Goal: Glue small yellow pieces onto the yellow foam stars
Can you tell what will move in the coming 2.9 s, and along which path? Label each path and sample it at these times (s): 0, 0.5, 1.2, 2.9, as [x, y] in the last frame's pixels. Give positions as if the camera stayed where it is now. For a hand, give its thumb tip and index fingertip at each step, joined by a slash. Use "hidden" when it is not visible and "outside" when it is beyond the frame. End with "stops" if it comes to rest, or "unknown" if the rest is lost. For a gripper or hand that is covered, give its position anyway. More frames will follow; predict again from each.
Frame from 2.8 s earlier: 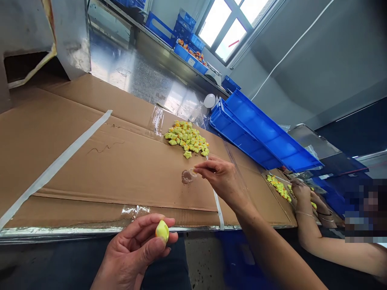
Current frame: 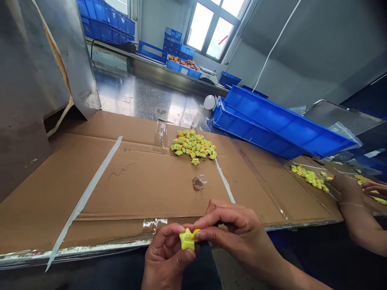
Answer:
small yellow piece: [196, 234] [194, 234] [193, 237] [206, 250]
right hand: [193, 230]/[193, 229] [191, 231]/[190, 232] [193, 235]/[191, 241] [228, 256]/[215, 242]

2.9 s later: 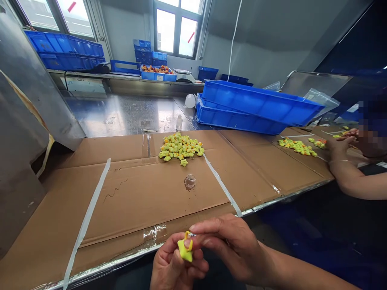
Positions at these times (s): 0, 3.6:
small yellow piece: [189, 241] [185, 254]
right hand: [208, 241]/[195, 232] [194, 272]/[197, 256]

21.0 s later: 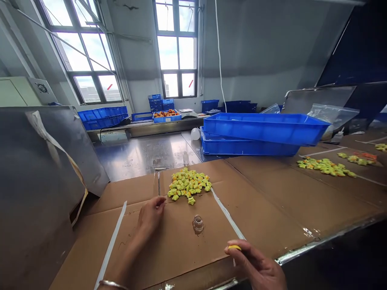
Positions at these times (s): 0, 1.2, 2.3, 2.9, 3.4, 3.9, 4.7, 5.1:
yellow foam star: hidden [156, 206] outside outside outside stops
small yellow piece: [234, 247] [245, 234] outside outside outside outside outside outside
left hand: [167, 201]/[166, 201] [163, 207]/[158, 202] outside/[205, 286] outside outside outside stops
right hand: [231, 244]/[231, 239] [243, 231]/[241, 231] [214, 286]/outside [213, 289]/outside [210, 289]/outside [210, 287]/outside [211, 285]/outside [209, 287]/outside

